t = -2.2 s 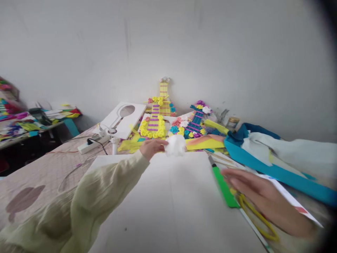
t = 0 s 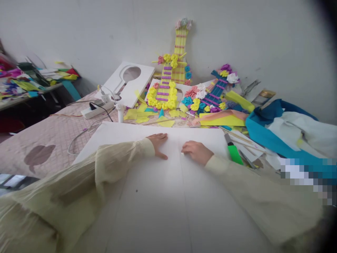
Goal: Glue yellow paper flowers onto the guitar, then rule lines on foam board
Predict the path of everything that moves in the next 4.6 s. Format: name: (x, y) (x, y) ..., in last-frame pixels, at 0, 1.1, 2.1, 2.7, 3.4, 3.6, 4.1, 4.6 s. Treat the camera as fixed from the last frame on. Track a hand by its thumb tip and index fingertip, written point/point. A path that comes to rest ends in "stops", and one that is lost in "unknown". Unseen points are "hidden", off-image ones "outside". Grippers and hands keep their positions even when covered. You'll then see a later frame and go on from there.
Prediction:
crumpled white tissue: (183, 152) (176, 130) (178, 128) (180, 147) (186, 207) (184, 174) (186, 213) (192, 242)
right hand: (186, 149)/(181, 154) (179, 130)/(175, 133) (179, 128)/(177, 131) (183, 150)/(179, 155) (188, 196)/(184, 204) (186, 176)/(182, 183) (189, 219)/(187, 223) (190, 242)/(190, 243)

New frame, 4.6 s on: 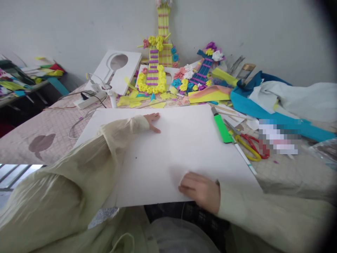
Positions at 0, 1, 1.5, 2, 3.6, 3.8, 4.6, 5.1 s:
crumpled white tissue: (183, 183) (186, 195) (191, 189) (192, 191) (172, 98) (171, 100) (175, 96) (175, 96)
right hand: (180, 181)/(182, 186) (188, 202)/(186, 204) (186, 200)/(191, 206) (186, 197)/(188, 202) (167, 95)/(168, 97) (168, 96)/(169, 97) (179, 114)/(174, 97) (221, 108)/(230, 119)

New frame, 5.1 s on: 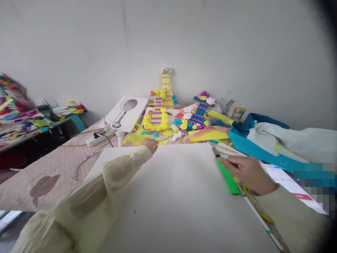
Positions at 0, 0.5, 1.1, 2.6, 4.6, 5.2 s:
thin wooden stick: (161, 141) (165, 148) (173, 160) (180, 161) (173, 167) (180, 163)
white marker pen: (262, 221) (262, 221) (262, 221) (212, 192) (277, 202) (277, 225)
green utility knife: (228, 176) (228, 176) (233, 165) (245, 170) stops
left hand: (158, 146)/(158, 145) (155, 139)/(153, 138) (174, 160)/(172, 161) (211, 199)/(211, 189) (174, 151)/(169, 153) (180, 157)/(178, 158)
right hand: (219, 161)/(231, 171) (253, 176)/(251, 182) (235, 171)/(238, 167) (218, 196)/(219, 198) (257, 184)/(247, 179) (259, 206)/(248, 200)

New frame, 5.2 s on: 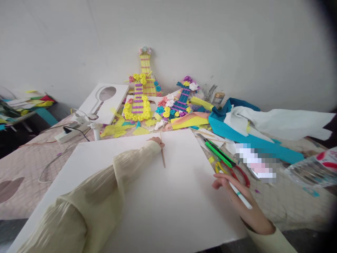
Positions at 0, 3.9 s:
white marker pen: (239, 193) (250, 223)
right hand: (224, 181)/(217, 177) (237, 212)/(230, 208)

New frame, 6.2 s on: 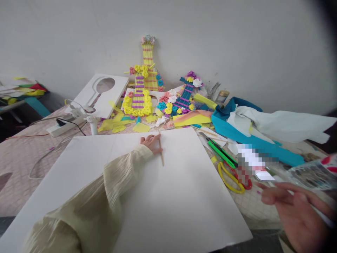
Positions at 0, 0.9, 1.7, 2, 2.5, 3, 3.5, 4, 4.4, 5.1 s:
white marker pen: (308, 205) (175, 125) (171, 128) (170, 128) (171, 128) (171, 129) (171, 132) (171, 134) (172, 139) (173, 143)
right hand: (297, 191)/(279, 183) (168, 124)/(168, 125) (166, 128)/(166, 130) (166, 128)/(165, 130) (167, 129)/(166, 131) (167, 130)/(166, 133) (168, 132)/(167, 134) (167, 136)/(167, 138) (168, 140)/(167, 143) (169, 144)/(168, 146)

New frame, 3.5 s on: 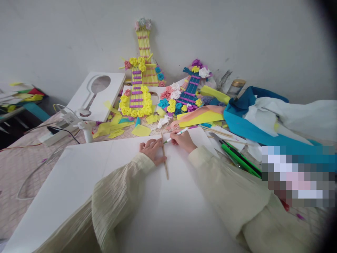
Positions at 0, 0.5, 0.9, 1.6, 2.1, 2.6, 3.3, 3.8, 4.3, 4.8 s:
thin wooden stick: (165, 157) (165, 157) (165, 156) (165, 156) (165, 156) (164, 155) (163, 160) (170, 188) (172, 194) (171, 194)
white marker pen: (176, 136) (175, 139) (177, 145) (179, 150) (180, 156) (187, 163) (228, 173) (224, 177) (213, 176) (191, 165)
left hand: (165, 158)/(164, 145) (166, 158)/(164, 145) (166, 158)/(165, 143) (166, 158)/(164, 147) (166, 158)/(165, 146) (166, 158)/(164, 144) (164, 164)/(164, 146) (172, 199)/(169, 166) (176, 210)/(170, 172) (176, 211)/(169, 171)
right hand: (171, 136)/(171, 139) (171, 141)/(171, 143) (173, 147)/(172, 149) (174, 151)/(173, 154) (175, 159)/(174, 162) (182, 163)/(181, 166) (218, 170)/(217, 175) (214, 174)/(213, 178) (204, 174)/(203, 179) (183, 166)/(183, 166)

